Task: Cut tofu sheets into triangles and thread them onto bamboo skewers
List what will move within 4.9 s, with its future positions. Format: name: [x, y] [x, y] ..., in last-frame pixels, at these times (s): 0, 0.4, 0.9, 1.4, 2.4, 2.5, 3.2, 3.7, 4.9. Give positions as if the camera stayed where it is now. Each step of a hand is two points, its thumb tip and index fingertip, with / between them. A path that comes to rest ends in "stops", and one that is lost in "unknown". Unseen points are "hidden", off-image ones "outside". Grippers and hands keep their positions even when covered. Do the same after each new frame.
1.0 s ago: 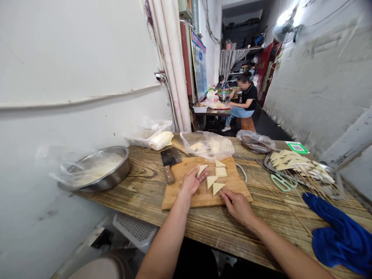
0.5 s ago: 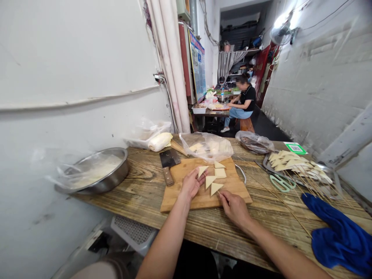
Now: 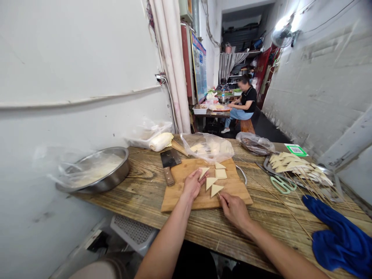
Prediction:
bamboo skewer with two tofu triangles: [213, 186] [213, 186] [213, 185] [213, 183] [289, 165] [297, 163] hidden hidden hidden
thin bamboo skewer: hidden hidden hidden hidden hidden hidden hidden [240, 175] [225, 184]
tofu triangle: [219, 175] [219, 175] [219, 175] [219, 175] [219, 175] [219, 175] [222, 174] [216, 175] [212, 171]
left hand: [202, 170]/[203, 169] [203, 171]/[204, 169] [203, 172]/[205, 170] [199, 168]/[205, 168] [206, 175]/[206, 172] [207, 176]/[207, 173] [220, 179]/[221, 180] [220, 180]/[215, 174] [210, 171]/[211, 170]

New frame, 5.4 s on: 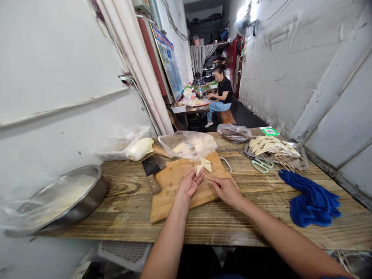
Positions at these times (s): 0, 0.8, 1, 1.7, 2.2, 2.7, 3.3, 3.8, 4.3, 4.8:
thin bamboo skewer: [210, 181] [212, 182] [212, 182] [211, 183] [212, 183] [211, 182] [207, 181] [212, 182] [227, 162] [229, 161]
tofu triangle: [199, 169] [201, 170] [202, 171] [200, 169] [201, 170] [202, 170] [189, 167] [201, 170] [226, 159] [229, 160]
left hand: [196, 169]/[197, 168] [198, 170]/[200, 169] [200, 171]/[201, 169] [198, 169]/[199, 168] [198, 169]/[200, 168] [199, 170]/[200, 168] [187, 167]/[187, 166] [198, 170]/[199, 169] [208, 170]/[205, 165] [209, 169]/[205, 162]
right hand: [212, 183]/[205, 179] [212, 183]/[205, 181] [212, 182]/[207, 185] [212, 184]/[207, 187] [212, 183]/[207, 185] [211, 182]/[207, 184] [211, 184]/[209, 188] [212, 182]/[209, 186] [228, 166]/[224, 169] [232, 165]/[226, 168]

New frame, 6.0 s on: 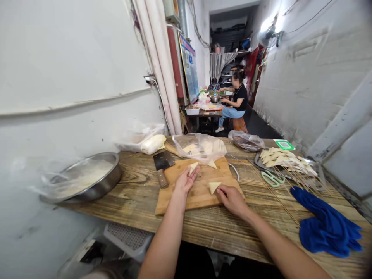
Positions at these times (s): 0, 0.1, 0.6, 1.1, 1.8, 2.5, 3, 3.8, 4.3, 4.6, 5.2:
thin bamboo skewer: [212, 185] [211, 185] [211, 186] [211, 186] [211, 186] [211, 185] [211, 185] [216, 184] [237, 168] [236, 169] [211, 184]
tofu triangle: [214, 187] [214, 187] [214, 187] [214, 188] [214, 188] [214, 188] [213, 187] [216, 182] [236, 168] [236, 169] [214, 187]
tofu triangle: [193, 167] [191, 166] [189, 166] [190, 167] [194, 167] [196, 168] [196, 168] [211, 175] [235, 160] [235, 160] [207, 180]
tofu triangle: [212, 164] [212, 164] [212, 164] [212, 164] [212, 164] [212, 164] [212, 164] [212, 164] [213, 163] [213, 166] [190, 165]
left hand: [190, 168]/[191, 166] [188, 167]/[190, 165] [186, 166]/[188, 164] [187, 167]/[188, 165] [191, 168]/[192, 166] [194, 169]/[195, 167] [192, 167]/[195, 166] [207, 172]/[210, 173] [220, 166]/[215, 167] [217, 170]/[213, 167] [188, 165]/[190, 164]
right hand: [219, 191]/[216, 196] [219, 191]/[216, 197] [219, 192]/[217, 198] [220, 192]/[218, 198] [220, 192]/[219, 200] [219, 192]/[219, 200] [218, 191]/[220, 199] [219, 187]/[217, 192] [239, 173]/[233, 175] [238, 173]/[232, 175] [219, 191]/[217, 197]

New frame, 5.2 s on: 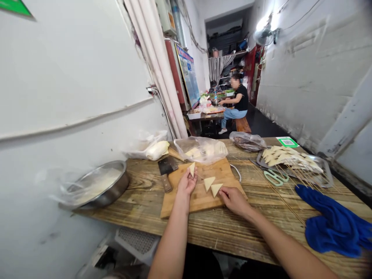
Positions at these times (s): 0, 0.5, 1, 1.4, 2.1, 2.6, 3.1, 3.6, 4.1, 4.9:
tofu triangle: [192, 168] [192, 170] [192, 170] [192, 170] [196, 171] [197, 171] [199, 171] [200, 171] [199, 170] [197, 170]
left hand: [190, 169]/[192, 167] [189, 169]/[191, 168] [189, 169]/[190, 168] [189, 170]/[191, 169] [194, 170]/[196, 170] [194, 170]/[196, 169] [196, 170]/[199, 169] [198, 170]/[200, 169] stops

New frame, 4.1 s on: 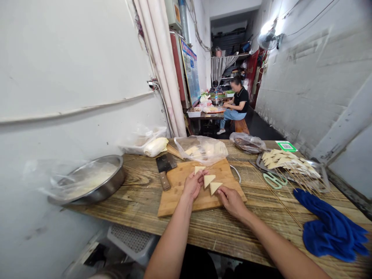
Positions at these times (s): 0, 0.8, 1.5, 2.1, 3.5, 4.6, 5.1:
thin bamboo skewer: [212, 184] [212, 185] [213, 181] [214, 181] [212, 183] [217, 178] [297, 154]
tofu triangle: [214, 187] [214, 187] [216, 184] [216, 183] [210, 181] [216, 175] [295, 152]
tofu triangle: [208, 180] [208, 180] [209, 175] [208, 171] [205, 172] [209, 167] [290, 148]
tofu triangle: [199, 170] [197, 169] [199, 165] [201, 164] [197, 166] [202, 160] [284, 144]
left hand: [202, 170]/[203, 170] [200, 169]/[201, 169] [213, 176]/[214, 175] [211, 175]/[214, 175] [207, 172]/[208, 173] [195, 168]/[198, 167] [201, 173]/[201, 171]
right hand: [219, 192]/[216, 196] [219, 192]/[216, 196] [219, 190]/[217, 194] [220, 189]/[217, 193] [218, 190]/[215, 194] [226, 185]/[222, 189] [298, 164]/[297, 168]

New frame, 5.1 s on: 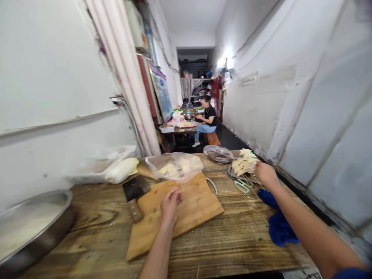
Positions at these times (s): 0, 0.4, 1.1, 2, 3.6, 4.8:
cleaver with wooden handle: [135, 193] [135, 193] [135, 193] [135, 193] [145, 181] [220, 203]
left hand: [177, 192]/[177, 190] [180, 192]/[180, 190] [170, 167]/[173, 165] [191, 160]/[189, 161] [180, 201]/[176, 193] [198, 216]/[197, 208]
right hand: [255, 167]/[254, 171] [248, 167]/[250, 169] [196, 159]/[191, 163] [205, 161]/[201, 165] [147, 195]/[147, 188] [237, 211]/[239, 217]

